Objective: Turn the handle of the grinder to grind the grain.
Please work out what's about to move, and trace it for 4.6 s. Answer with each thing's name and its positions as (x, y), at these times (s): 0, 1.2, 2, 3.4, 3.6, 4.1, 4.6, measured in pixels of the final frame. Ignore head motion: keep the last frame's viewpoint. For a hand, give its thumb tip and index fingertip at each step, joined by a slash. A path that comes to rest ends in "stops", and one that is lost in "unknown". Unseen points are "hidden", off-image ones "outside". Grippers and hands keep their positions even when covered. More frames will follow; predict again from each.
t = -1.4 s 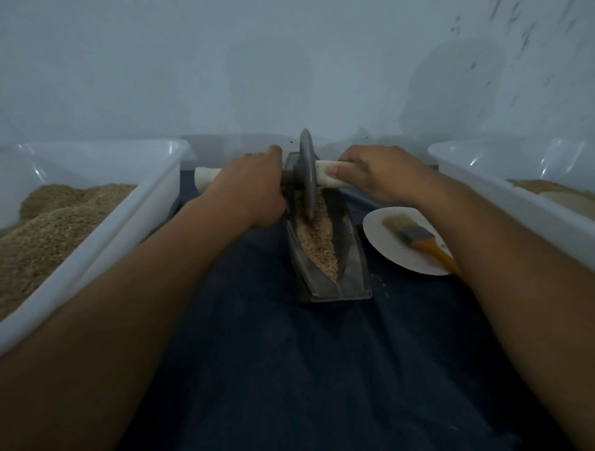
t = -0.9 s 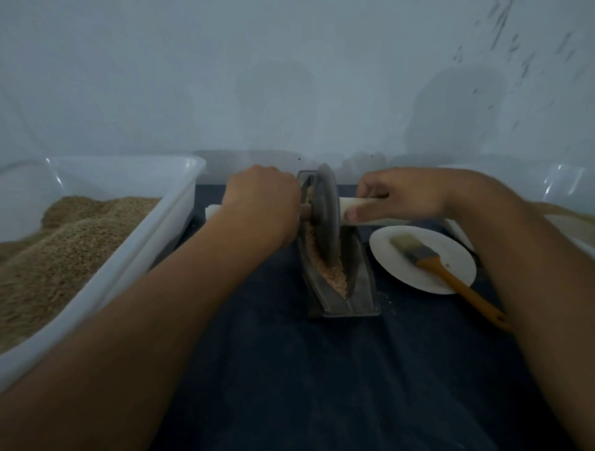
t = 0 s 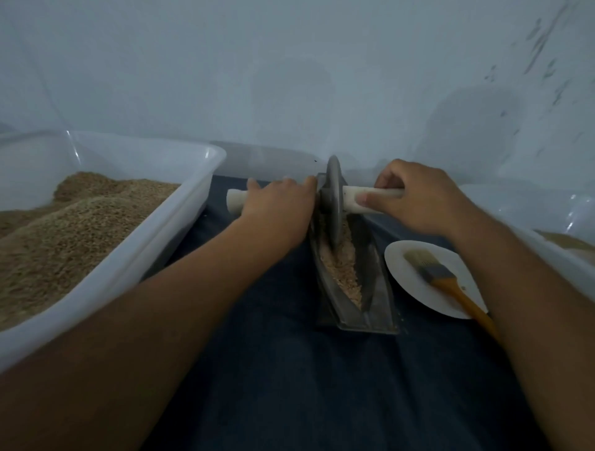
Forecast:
metal grinding wheel with white handles: (333, 199) (344, 229) (330, 202) (337, 212) (333, 203) (338, 200) (344, 221)
left hand: (294, 215)/(306, 188) (307, 230)/(303, 211) (293, 210)/(297, 198) (316, 211)/(303, 209) (316, 202)/(303, 203) (321, 196)/(310, 195) (328, 226)/(304, 216)
right hand: (359, 195)/(379, 190) (379, 244)/(390, 224) (357, 200)/(368, 190) (360, 216)/(372, 198) (356, 204)/(370, 190) (359, 200)/(370, 201) (368, 230)/(379, 219)

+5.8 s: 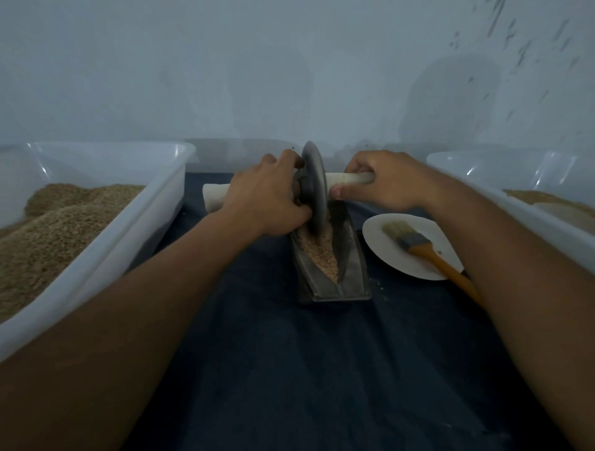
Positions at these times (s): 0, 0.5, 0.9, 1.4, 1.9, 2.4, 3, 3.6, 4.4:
metal grinding wheel with white handles: (313, 187) (318, 192) (317, 195) (317, 194) (316, 193) (324, 209) (321, 207) (303, 179) (317, 211)
left hand: (311, 208)/(301, 159) (312, 223)/(302, 169) (316, 226)/(301, 175) (323, 244)/(306, 181) (299, 209)/(290, 170) (300, 224)/(276, 203) (288, 200)/(282, 199) (273, 192)/(274, 182) (285, 204)/(264, 207)
right hand: (330, 190)/(344, 178) (329, 210)/(340, 191) (328, 226)/(335, 197) (328, 224)/(333, 198) (330, 211)/(336, 186) (350, 228)/(358, 201) (347, 222)/(356, 204) (327, 172)/(336, 164) (345, 228)/(352, 193)

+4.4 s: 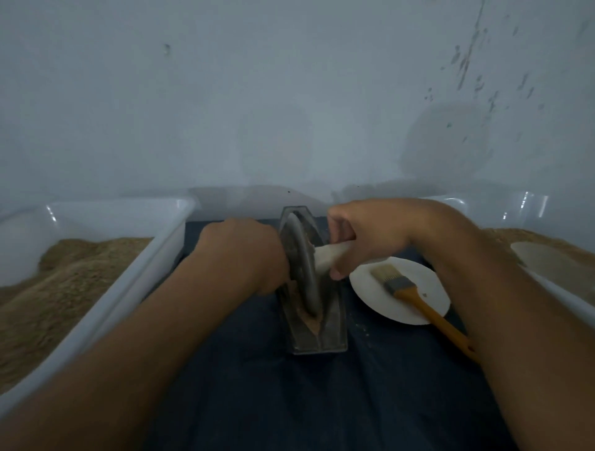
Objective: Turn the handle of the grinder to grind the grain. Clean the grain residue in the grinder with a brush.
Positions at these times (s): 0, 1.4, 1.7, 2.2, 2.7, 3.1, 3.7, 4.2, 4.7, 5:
metal grinding wheel with white handles: (303, 262) (305, 234) (304, 256) (298, 268) (287, 230) (236, 220) (224, 254) (222, 260) (215, 267) (205, 268)
brush with orange handle: (408, 294) (408, 294) (408, 294) (408, 294) (408, 294) (408, 294) (408, 294) (408, 294) (409, 298) (397, 256)
left hand: (274, 255)/(255, 261) (279, 226)/(272, 227) (273, 243)/(260, 256) (264, 286)/(247, 273) (282, 269)/(258, 277) (251, 265)/(245, 271) (235, 287)/(232, 294) (232, 292)/(225, 297) (229, 292)/(208, 301) (225, 291)/(198, 289)
right hand: (329, 278)/(335, 244) (323, 232)/(332, 236) (327, 263)/(339, 244) (332, 273)/(334, 245) (354, 222)/(365, 180) (371, 238)/(375, 209) (365, 246)/(364, 224) (438, 287)/(433, 280) (411, 311)/(431, 312) (407, 268)/(414, 267)

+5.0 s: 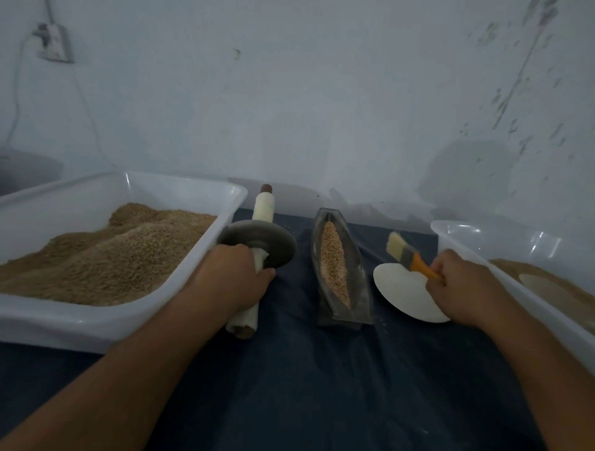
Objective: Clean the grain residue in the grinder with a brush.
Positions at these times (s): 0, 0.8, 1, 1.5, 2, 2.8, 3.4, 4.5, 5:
brush with orange handle: (419, 264) (343, 226) (345, 242) (342, 227) (350, 226) (344, 240) (391, 267) (366, 269) (344, 218)
left hand: (273, 266)/(248, 261) (347, 276)/(343, 260) (346, 284)/(336, 270) (349, 286)/(346, 280) (354, 289)/(352, 288) (351, 297)/(350, 278) (327, 264)/(353, 279) (330, 266)/(350, 279) (353, 285)/(346, 276)
right hand: (426, 276)/(432, 276) (355, 229)/(354, 236) (351, 240)/(352, 245) (352, 230)/(357, 239) (363, 225)/(365, 233) (354, 238)/(362, 251) (402, 253)/(394, 263) (362, 247)/(387, 248) (356, 212)/(364, 219)

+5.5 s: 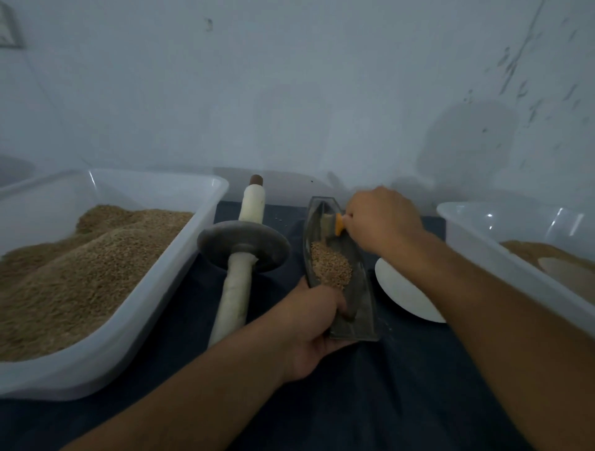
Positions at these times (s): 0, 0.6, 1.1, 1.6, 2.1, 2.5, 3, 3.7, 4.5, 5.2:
boat-shaped metal grinder trough: (337, 269) (366, 260) (292, 124) (48, 130) (22, 171) (41, 163) (59, 147) (56, 106) (84, 84) (390, 211)
brush with orange handle: (340, 223) (381, 223) (329, 97) (130, 114) (99, 156) (125, 158) (129, 151) (124, 122) (213, 44) (409, 164)
left hand: (346, 317)/(351, 277) (370, 312)/(379, 268) (302, 176)/(317, 149) (2, 189)/(56, 153) outside/(14, 155) outside/(7, 122) outside outside (48, 165)/(87, 84) (394, 247)/(397, 237)
right hand: (354, 216)/(361, 226) (388, 210)/(407, 220) (337, 79)/(355, 102) (145, 119)/(159, 142) (96, 176)/(106, 181) (118, 179)/(127, 181) (120, 168)/(133, 172) (117, 128)/(130, 150) (192, 44)/(209, 83) (396, 173)/(406, 192)

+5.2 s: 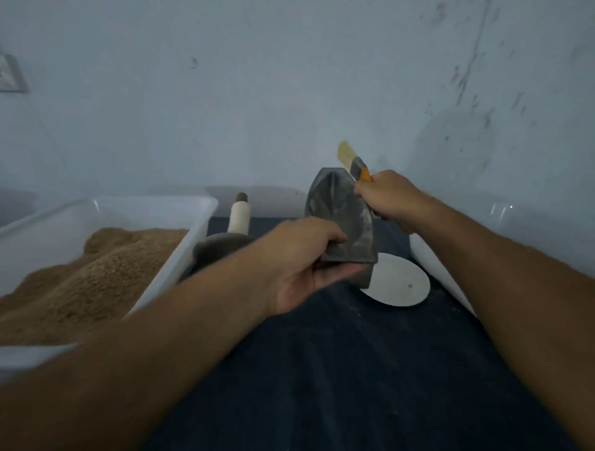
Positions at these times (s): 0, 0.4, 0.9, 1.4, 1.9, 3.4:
metal grinding wheel with white handles: (228, 249) (228, 249) (228, 249) (228, 249) (232, 253) (310, 244)
boat-shaped metal grinder trough: (340, 216) (323, 257) (314, 261) stops
brush with orange handle: (364, 176) (342, 218) (333, 223) (400, 260) (405, 293) hidden
left hand: (344, 243)/(348, 236) (331, 282)/(326, 257) (323, 292)/(318, 267) (291, 274)/(283, 256) (247, 288)/(222, 284) (275, 249)/(278, 239)
right hand: (355, 184)/(364, 199) (337, 225)/(344, 240) (324, 227)/(338, 241) (413, 271)/(394, 249) (392, 276)/(394, 258) (368, 231)/(364, 238)

